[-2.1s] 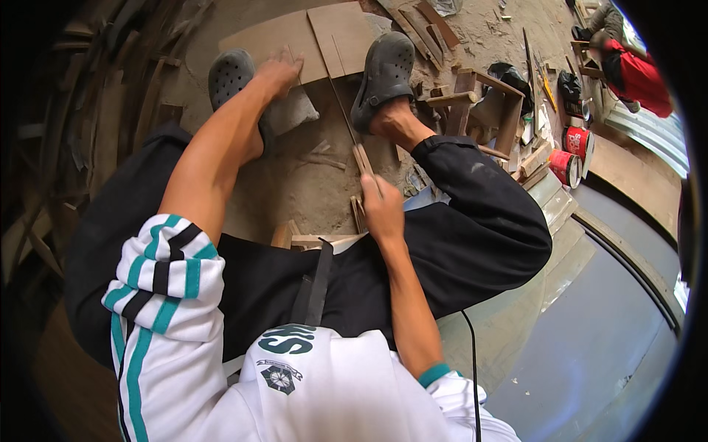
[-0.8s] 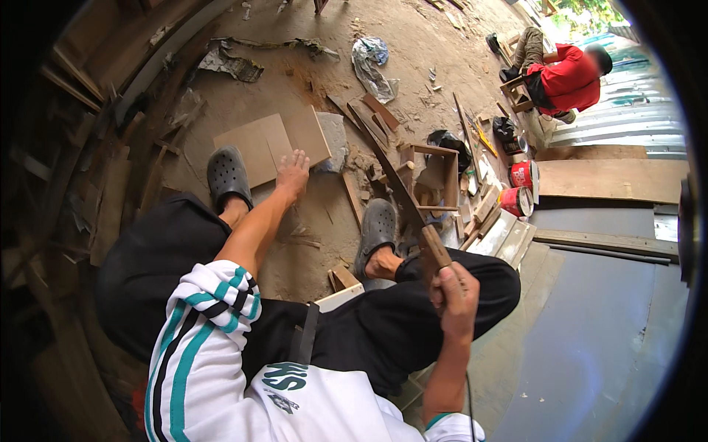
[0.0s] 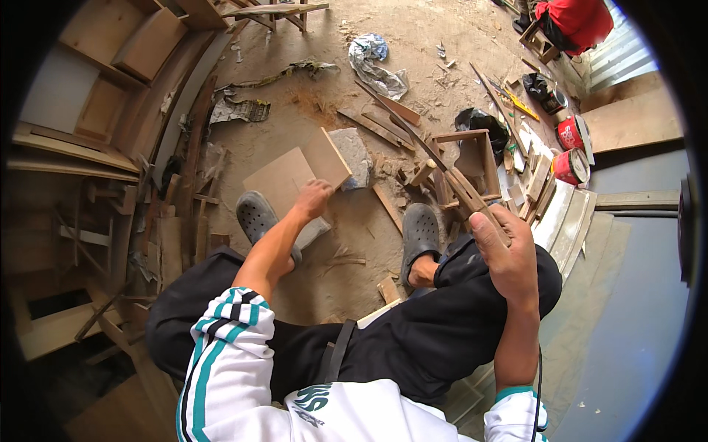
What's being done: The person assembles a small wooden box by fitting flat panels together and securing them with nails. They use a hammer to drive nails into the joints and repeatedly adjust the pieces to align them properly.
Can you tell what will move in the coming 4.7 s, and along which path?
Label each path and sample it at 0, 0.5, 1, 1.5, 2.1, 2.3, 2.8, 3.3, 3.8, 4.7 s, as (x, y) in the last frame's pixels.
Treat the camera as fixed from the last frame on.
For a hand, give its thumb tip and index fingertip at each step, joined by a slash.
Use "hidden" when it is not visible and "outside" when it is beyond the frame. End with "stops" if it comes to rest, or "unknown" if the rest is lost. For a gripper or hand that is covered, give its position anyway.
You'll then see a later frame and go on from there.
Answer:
hand saw with wooden handle: (440, 166) (427, 198) (411, 190) (383, 193) (445, 202) (440, 213) (423, 223) (430, 277) (417, 183) (388, 167)
square plywood panel with a saw slit: (282, 185) (280, 182) (243, 182) (266, 180) (331, 157) (351, 165) (352, 179) (371, 209) (310, 182) (323, 204)
left hand: (327, 198)/(331, 192) (315, 204)/(320, 181) (236, 172)/(220, 154) (200, 170)/(194, 156) (241, 120)/(242, 102) (262, 121)/(264, 105) (280, 140)/(282, 125) (311, 153)/(317, 152) (236, 155)/(254, 155) (244, 171)/(263, 178)
right hand: (475, 218)/(476, 234) (440, 232)/(461, 248) (423, 217)/(447, 223) (415, 196)/(440, 204) (473, 169)/(488, 185) (468, 190)/(479, 201) (438, 203)/(454, 202) (434, 290)/(440, 285) (454, 196)/(452, 202) (375, 132)/(369, 144)

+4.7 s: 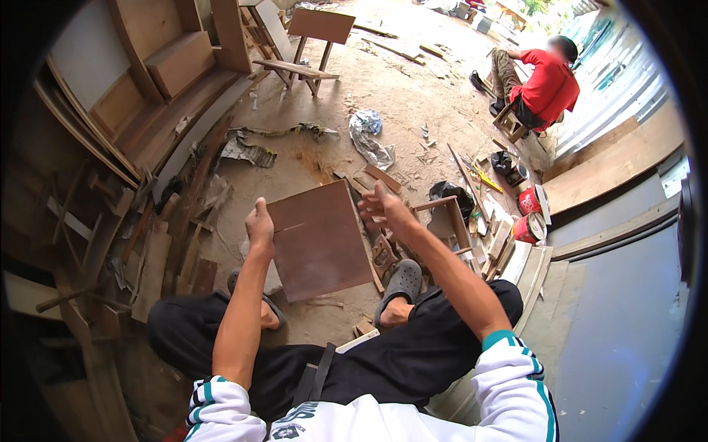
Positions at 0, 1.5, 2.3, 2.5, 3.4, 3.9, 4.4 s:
square plywood panel with a saw slit: (320, 241) (393, 218) (414, 231) (409, 228) (486, 210) (512, 229) (514, 223)
left hand: (259, 198)/(273, 209) (339, 168)/(335, 162) (416, 184)/(418, 170) (406, 187)/(407, 179) (421, 187)/(410, 190) (427, 274)/(432, 256) (440, 258)/(441, 253)
right hand: (374, 185)/(365, 196) (429, 168)/(419, 171) (414, 195)/(415, 183) (408, 205)/(411, 193) (505, 189)/(514, 186) (525, 216)/(528, 216) (527, 216)/(533, 216)

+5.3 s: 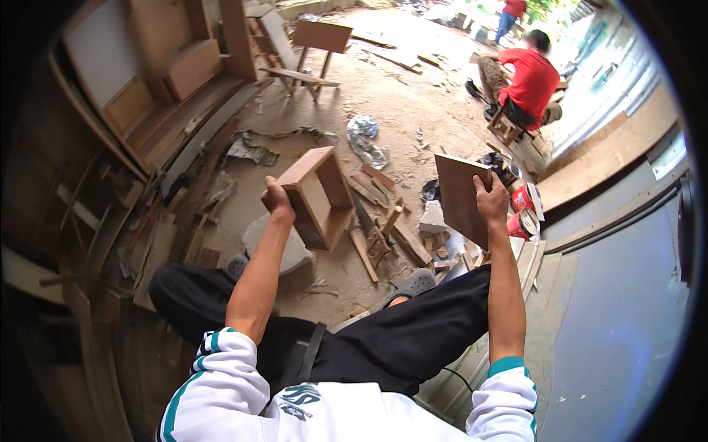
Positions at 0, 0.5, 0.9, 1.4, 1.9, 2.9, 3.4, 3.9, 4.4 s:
square plywood panel with a saw slit: (465, 199) (357, 170) (307, 171) (315, 168) (324, 177) (302, 233) (281, 243) stops
open wooden box frame: (316, 198) (253, 239) (253, 238) (268, 240) (263, 238) (224, 230) (224, 230) hidden hidden
left hand: (267, 177)/(281, 181) (230, 256)/(237, 245) (247, 266)/(254, 254) (248, 281)/(254, 282) (250, 260)/(258, 265) (253, 241)/(266, 246) (259, 261)/(253, 253) (254, 259)/(242, 254) (257, 257)/(243, 251)
right hand: (477, 175)/(483, 173) (370, 145)/(371, 138) (321, 151)/(319, 142) (328, 150)/(328, 143) (332, 152)/(333, 145) (314, 191)/(313, 193) (316, 234)/(314, 237) (308, 256)/(316, 250) (310, 253)/(315, 251)

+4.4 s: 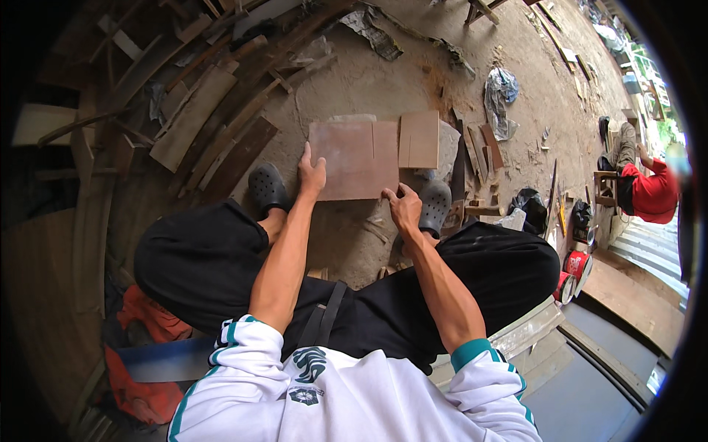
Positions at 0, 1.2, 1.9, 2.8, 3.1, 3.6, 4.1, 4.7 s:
left hand: (322, 158)/(307, 141) (320, 162)/(309, 148) (324, 199)/(305, 169) (322, 199)/(307, 173) (320, 184)/(298, 161) (363, 146)/(350, 122) (365, 145)/(353, 123) (331, 138)/(313, 119)
right hand: (388, 189)/(393, 188) (390, 185)/(397, 168) (387, 194)/(394, 167) (389, 195)/(394, 176) (381, 203)/(401, 175) (375, 211)/(402, 176) (379, 212)/(400, 180) (377, 203)/(399, 173)

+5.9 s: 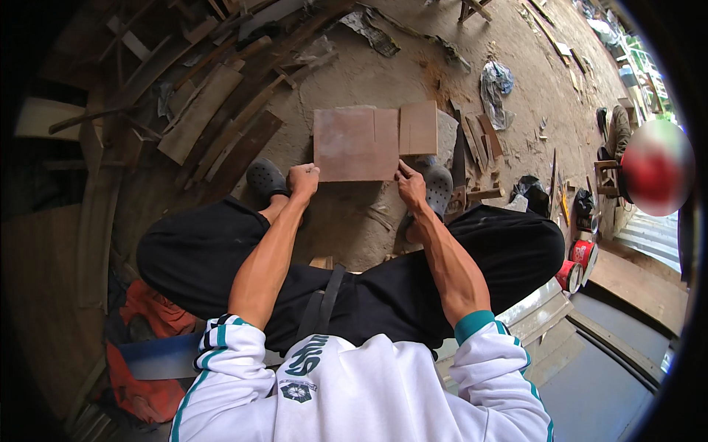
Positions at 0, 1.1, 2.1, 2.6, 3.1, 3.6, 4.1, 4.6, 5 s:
left hand: (317, 168)/(312, 165) (317, 165)/(310, 155) (312, 165)/(310, 159) (323, 160)/(315, 155) (325, 162)/(315, 156) (330, 162)/(312, 143) (355, 196)/(356, 156) (373, 174)/(379, 150) (327, 103)/(314, 80)
right hand: (398, 171)/(399, 159) (393, 174)/(397, 165) (392, 177)/(396, 165) (392, 172)/(397, 164) (394, 175)/(401, 166) (395, 172)/(400, 163) (372, 187)/(382, 160) (376, 191)/(381, 162) (380, 188)/(381, 162)

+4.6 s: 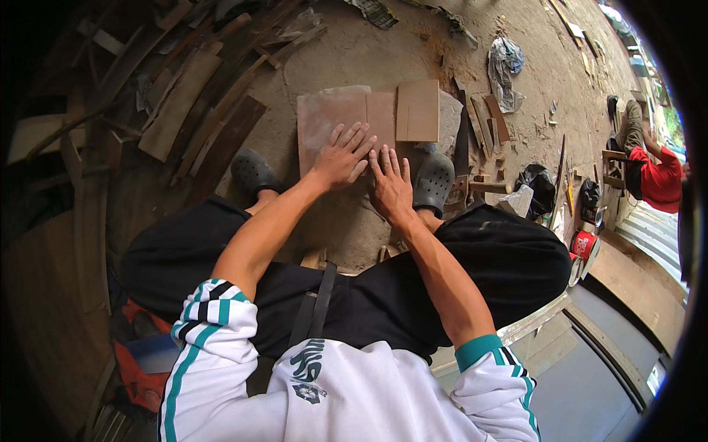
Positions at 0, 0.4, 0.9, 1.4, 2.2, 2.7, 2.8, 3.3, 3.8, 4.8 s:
square plywood panel with a saw slit: (346, 135) (348, 135) (344, 134) (346, 132) (350, 111) (350, 149) (353, 149) (356, 150) (358, 153) (368, 155)
left hand: (365, 164)/(372, 138) (312, 87)/(296, 62) (322, 107)/(311, 85) (315, 135)/(293, 130) (265, 118)/(293, 110) (293, 136)/(298, 118) (296, 140)/(300, 117) (310, 138)/(309, 125) (351, 144)/(338, 109) (293, 130)/(271, 114)
right hand: (369, 182)/(374, 151) (373, 180)/(374, 152) (378, 179)/(373, 150) (378, 156)/(396, 138) (435, 119)/(407, 112) (405, 136)/(419, 121) (402, 136)/(416, 117) (407, 128)/(421, 107) (412, 125)/(415, 112) (422, 123)/(429, 109)

